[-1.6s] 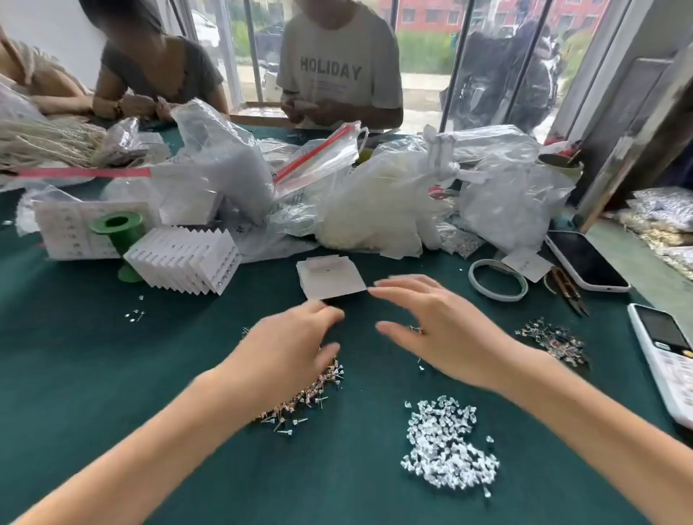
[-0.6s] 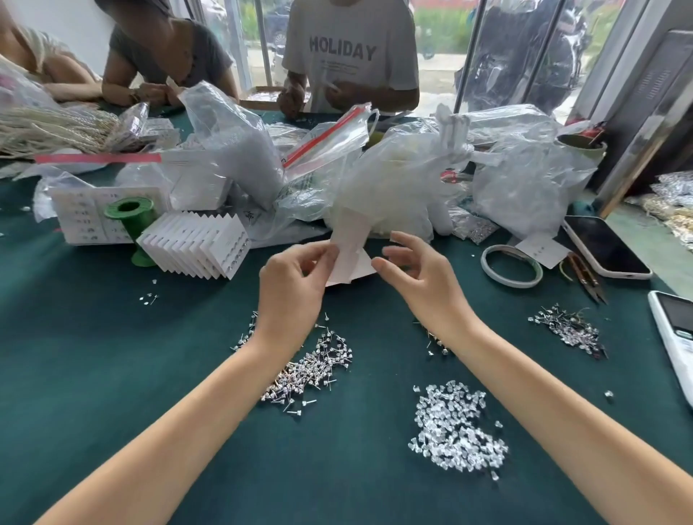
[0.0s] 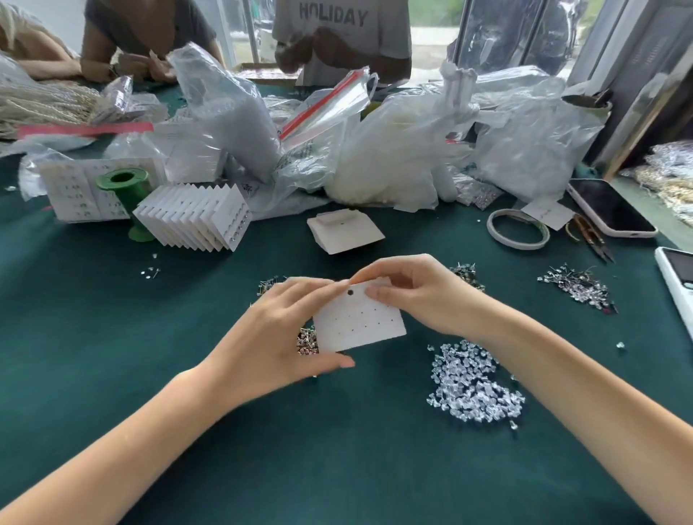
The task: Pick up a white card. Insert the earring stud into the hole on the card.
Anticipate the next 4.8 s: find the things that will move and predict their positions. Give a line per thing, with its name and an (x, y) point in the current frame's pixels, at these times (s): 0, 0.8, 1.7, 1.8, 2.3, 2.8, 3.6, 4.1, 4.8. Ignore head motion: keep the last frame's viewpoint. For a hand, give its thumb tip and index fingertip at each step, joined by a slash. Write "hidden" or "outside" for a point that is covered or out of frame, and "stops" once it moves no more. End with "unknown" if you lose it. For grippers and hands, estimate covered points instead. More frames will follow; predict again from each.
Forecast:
white earring card: (358, 315) (324, 278) (342, 319) (342, 319) (340, 323) (339, 327) (308, 279) (315, 284) (344, 326)
silver earring stud: hidden hidden (331, 311) (330, 311) (327, 321) (330, 321) (285, 289) (291, 293) (324, 328)
silver earring stud: hidden hidden hidden hidden hidden hidden hidden (356, 320) (341, 306)
left hand: (356, 356)/(348, 279) (328, 307)/(306, 244) (362, 347)/(333, 255) (363, 346)/(333, 256) (361, 345)/(333, 256) (362, 342)/(333, 256) (326, 302)/(282, 224) (330, 309)/(290, 228) (362, 347)/(337, 255)
right hand: (363, 288)/(348, 286) (351, 333)/(363, 327) (336, 313)/(331, 316) (336, 312)/(330, 315) (342, 319)/(338, 326) (344, 316)/(347, 326) (365, 316)/(366, 319) (359, 320)/(358, 323) (347, 305)/(342, 310)

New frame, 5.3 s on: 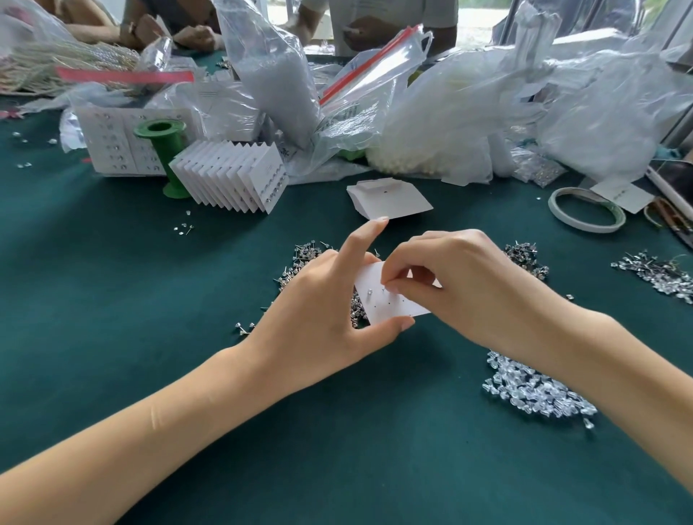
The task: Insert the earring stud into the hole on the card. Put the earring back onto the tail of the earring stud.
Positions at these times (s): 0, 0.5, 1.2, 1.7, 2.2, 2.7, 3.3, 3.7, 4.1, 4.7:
white earring card: (392, 292) (416, 296) (425, 310) (559, 299) (588, 378) (555, 385) (538, 388) (529, 392) (529, 393) (540, 397)
silver earring stud: (369, 293) (378, 297) hidden hidden hidden (540, 377) (527, 380) (517, 383) hidden hidden
clear earring back: hidden hidden hidden hidden hidden (505, 333) (495, 325) (532, 374) (523, 377) (526, 377)
left hand: (412, 322)/(389, 218) (422, 334)/(402, 218) (421, 335)/(419, 239) (431, 300)/(430, 260) (489, 332)/(493, 330) (492, 336)/(503, 336) (486, 329)/(495, 331) (520, 378)/(536, 375) (512, 383)/(527, 373) (519, 383)/(534, 365)
right hand: (391, 282)/(383, 288) (389, 279)/(378, 246) (378, 304)/(384, 283) (526, 303)/(563, 289) (560, 364)/(597, 360) (569, 358)/(586, 370) (559, 361)/(567, 377) (549, 363)/(564, 381) (551, 364)/(562, 381) (553, 362)/(573, 384)

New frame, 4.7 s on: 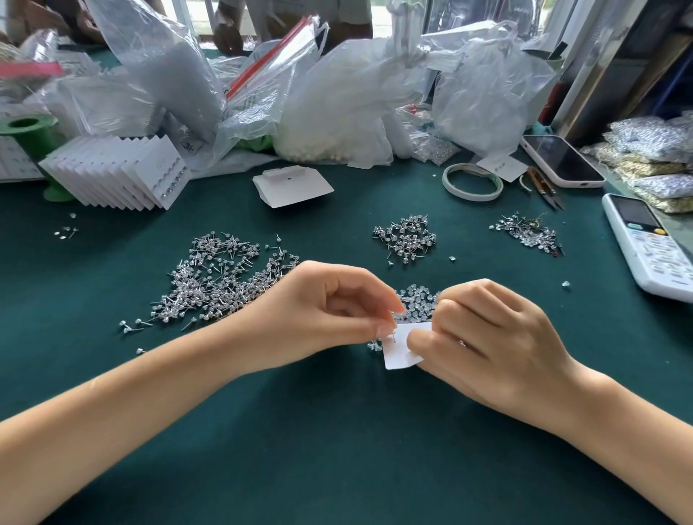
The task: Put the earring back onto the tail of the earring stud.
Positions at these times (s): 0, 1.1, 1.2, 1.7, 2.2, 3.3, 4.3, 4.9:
white earring card: (405, 345) (404, 351) (404, 351) (409, 337) (421, 322) (409, 326) (390, 367) (389, 369)
silver earring stud: hidden hidden hidden (399, 327) hidden hidden (380, 359) hidden
silver earring stud: hidden hidden hidden hidden hidden (400, 319) (394, 352) hidden
clear earring back: (393, 329) (395, 335) (397, 336) (399, 330) hidden hidden (380, 363) hidden
clear earring back: hidden hidden hidden hidden (370, 341) (367, 320) (393, 342) (394, 350)
left hand: (387, 335)/(400, 317) (393, 339)/(406, 325) (393, 340)/(407, 329) (382, 284)/(387, 276) (365, 340)/(368, 336) (362, 324)/(364, 321) (389, 343)/(392, 343) (391, 349)/(395, 351)
right hand: (419, 314)/(426, 328) (417, 317)/(424, 333) (415, 319)/(425, 334) (433, 304)/(434, 321) (431, 291)/(443, 307) (438, 308)/(434, 322) (407, 339)/(413, 355) (405, 345)/(414, 358)

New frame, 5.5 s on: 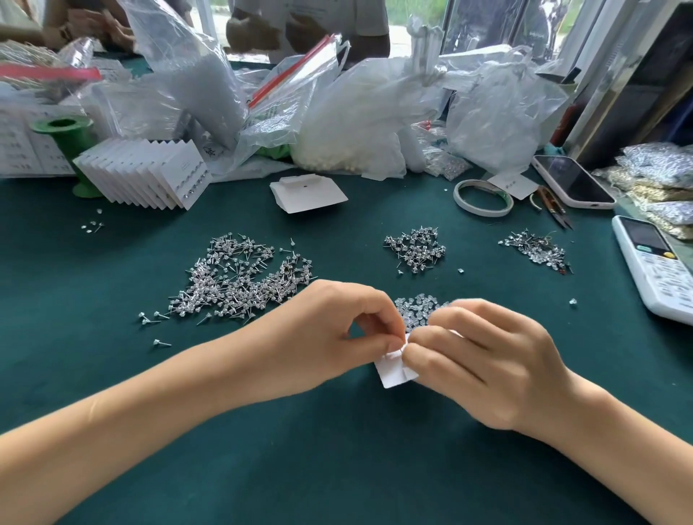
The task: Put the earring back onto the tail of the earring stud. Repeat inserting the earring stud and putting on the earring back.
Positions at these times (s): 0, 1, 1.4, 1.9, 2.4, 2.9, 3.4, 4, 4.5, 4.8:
white earring card: (395, 366) (398, 336) (394, 334) (398, 338) (398, 342) (397, 327) (417, 265) (337, 250) (248, 243) (253, 253)
silver earring stud: hidden hidden hidden hidden hidden (380, 327) (391, 274) (298, 253) (212, 249) (220, 258)
silver earring stud: hidden hidden hidden hidden hidden (395, 324) (357, 291) (314, 252) (226, 245) (233, 255)
clear earring back: (403, 343) (394, 318) (391, 315) (396, 318) (398, 324) (395, 328) hidden hidden hidden hidden
left hand: (398, 344)/(405, 347) (389, 326)/(400, 319) (390, 323)/(397, 316) (398, 324)/(405, 314) (395, 327)/(406, 321) (377, 283)/(391, 268) (381, 279)/(377, 295) (334, 290)/(321, 206) (258, 277)/(230, 199) (260, 288)/(240, 201)
right hand: (412, 333)/(419, 343) (418, 316)/(410, 321) (412, 310)/(409, 324) (409, 315)/(414, 326) (414, 324)/(424, 342) (429, 305)/(424, 333) (418, 286)/(448, 228) (356, 247)/(359, 244) (290, 298)/(301, 290) (277, 302)/(295, 298)

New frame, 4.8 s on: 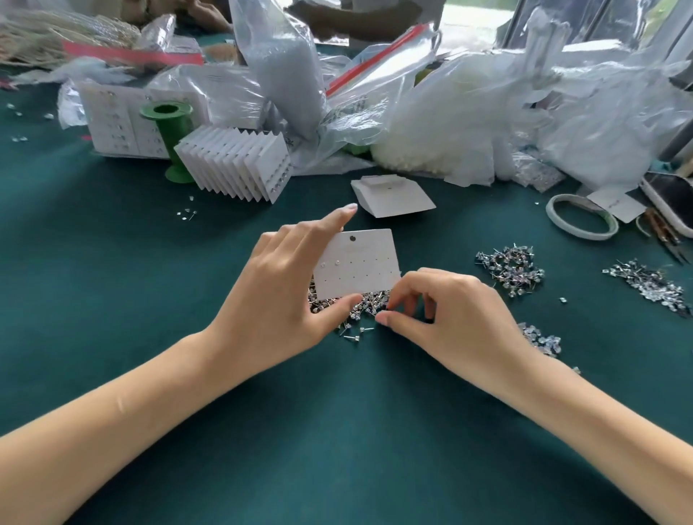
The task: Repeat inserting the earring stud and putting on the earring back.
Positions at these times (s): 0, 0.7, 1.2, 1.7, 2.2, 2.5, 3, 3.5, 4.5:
white earring card: (356, 263) (358, 265) (369, 277) (386, 298) (385, 297) (372, 276) (359, 268) (363, 278) (381, 297)
silver earring stud: (324, 265) (324, 269) (333, 278) (350, 294) (349, 294) (333, 277) (323, 269) (331, 278) (344, 293)
silver earring stud: (337, 263) (337, 267) (347, 276) (365, 294) (365, 293) (348, 275) (337, 267) (345, 277) (359, 293)
silver earring stud: hidden (382, 313) (395, 273) (382, 284) (381, 292) (363, 274) (351, 266) (359, 277) (374, 294)
silver earring stud: hidden hidden hidden hidden hidden (363, 331) (364, 330) (393, 279) (393, 282)
left hand: (359, 299)/(349, 208) (364, 300)/(348, 220) (373, 314)/(358, 211) (386, 337)/(380, 222) (388, 332)/(371, 212) (378, 312)/(348, 196) (368, 301)/(338, 200) (372, 314)/(352, 215) (379, 332)/(374, 230)
right hand: (373, 315)/(391, 312) (378, 314)/(387, 311) (392, 279)/(397, 282) (390, 285)/(379, 282) (388, 294)/(393, 284) (418, 249)/(434, 255) (362, 338)/(359, 331) (392, 283)/(395, 289) (393, 279)/(389, 282)

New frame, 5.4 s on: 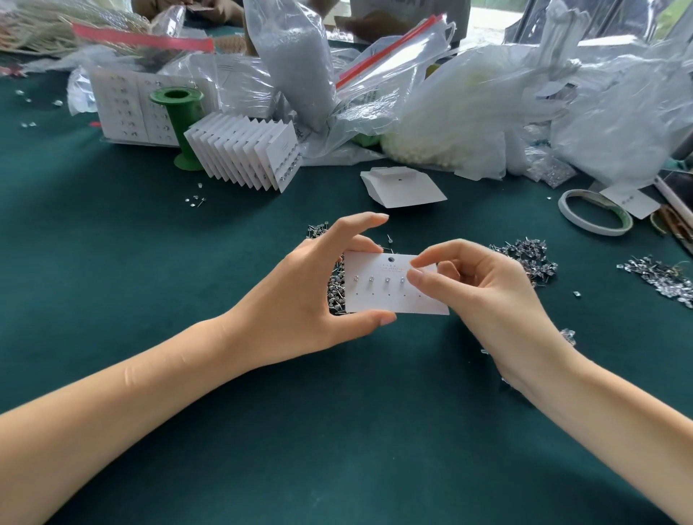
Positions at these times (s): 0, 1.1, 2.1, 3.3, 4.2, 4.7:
white earring card: (394, 284) (523, 327) (593, 296) (494, 397) (491, 399) (483, 404)
silver earring stud: (356, 279) (468, 317) (540, 283) hidden hidden hidden
silver earring stud: (371, 279) (490, 318) (559, 287) hidden hidden hidden
silver earring stud: (387, 279) (513, 321) hidden hidden hidden hidden
clear earring back: hidden hidden (490, 349) (502, 358) (500, 364) (497, 369)
left hand: (392, 318)/(387, 216) (528, 382)/(528, 233) (489, 353)/(483, 346) (494, 362)/(513, 350) (490, 367)/(509, 350) (481, 374)/(510, 363)
right hand: (406, 272)/(411, 271) (536, 322)/(483, 316) (588, 299)/(594, 277) (518, 360)/(506, 365) (512, 366)/(497, 370) (500, 368)/(493, 376)

